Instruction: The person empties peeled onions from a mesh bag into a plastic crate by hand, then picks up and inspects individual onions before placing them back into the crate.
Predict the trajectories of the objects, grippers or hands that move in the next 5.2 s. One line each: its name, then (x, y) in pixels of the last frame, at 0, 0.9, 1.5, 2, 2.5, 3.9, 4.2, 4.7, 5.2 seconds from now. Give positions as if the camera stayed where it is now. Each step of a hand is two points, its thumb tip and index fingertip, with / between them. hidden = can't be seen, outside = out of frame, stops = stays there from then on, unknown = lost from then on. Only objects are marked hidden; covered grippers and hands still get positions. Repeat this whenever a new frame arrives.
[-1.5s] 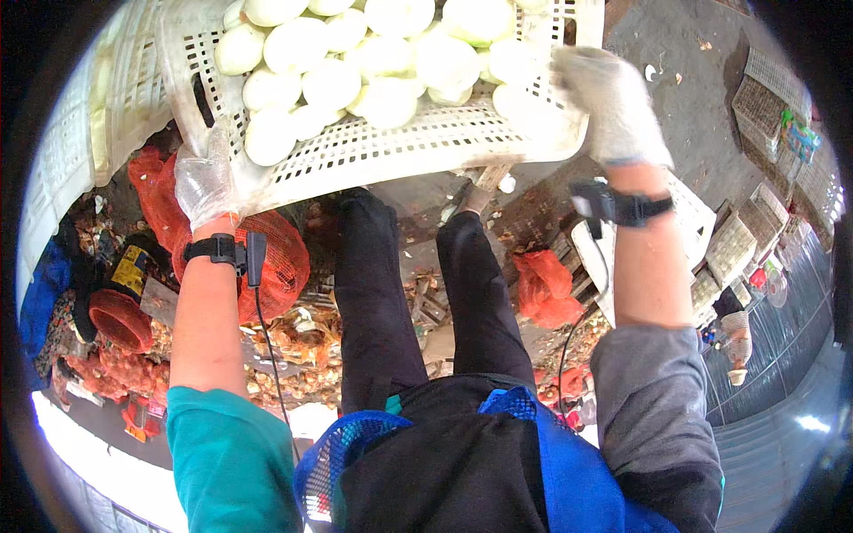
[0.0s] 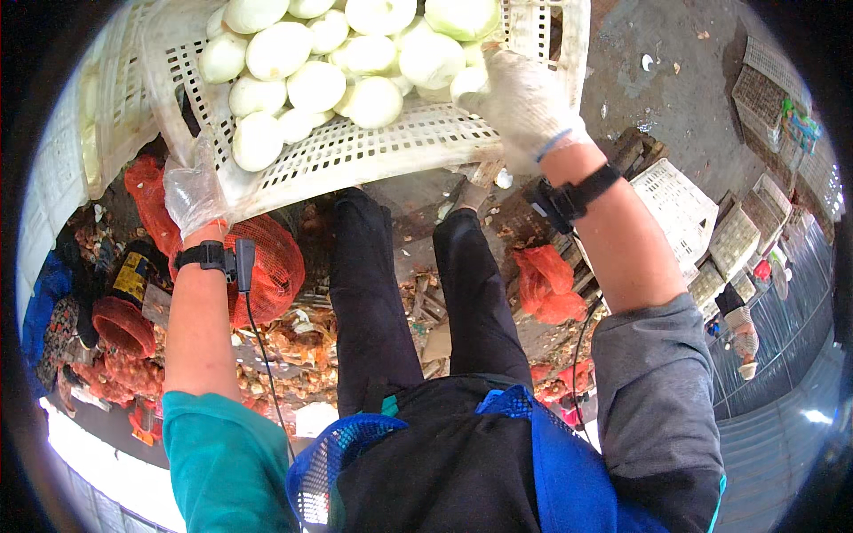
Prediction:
small peeled onion: outside outside outside (504, 6) (503, 48) (503, 48) (503, 48) (503, 48) hidden
left hand: (206, 137)/(192, 149) (212, 131)/(200, 146) (211, 135)/(201, 146) (211, 133)/(201, 146) (210, 134)/(197, 150) (213, 239)/(188, 236) (343, 409)/(329, 402) (372, 427)/(352, 405) (389, 415)/(383, 408)
right hand: (470, 93)/(491, 54) (443, 79)/(440, 69) outside (510, 25)/outside (512, 84)/(524, 32) (583, 252)/(594, 238) (622, 267)/(626, 248) (617, 245)/(616, 232) (484, 309)/(478, 278)

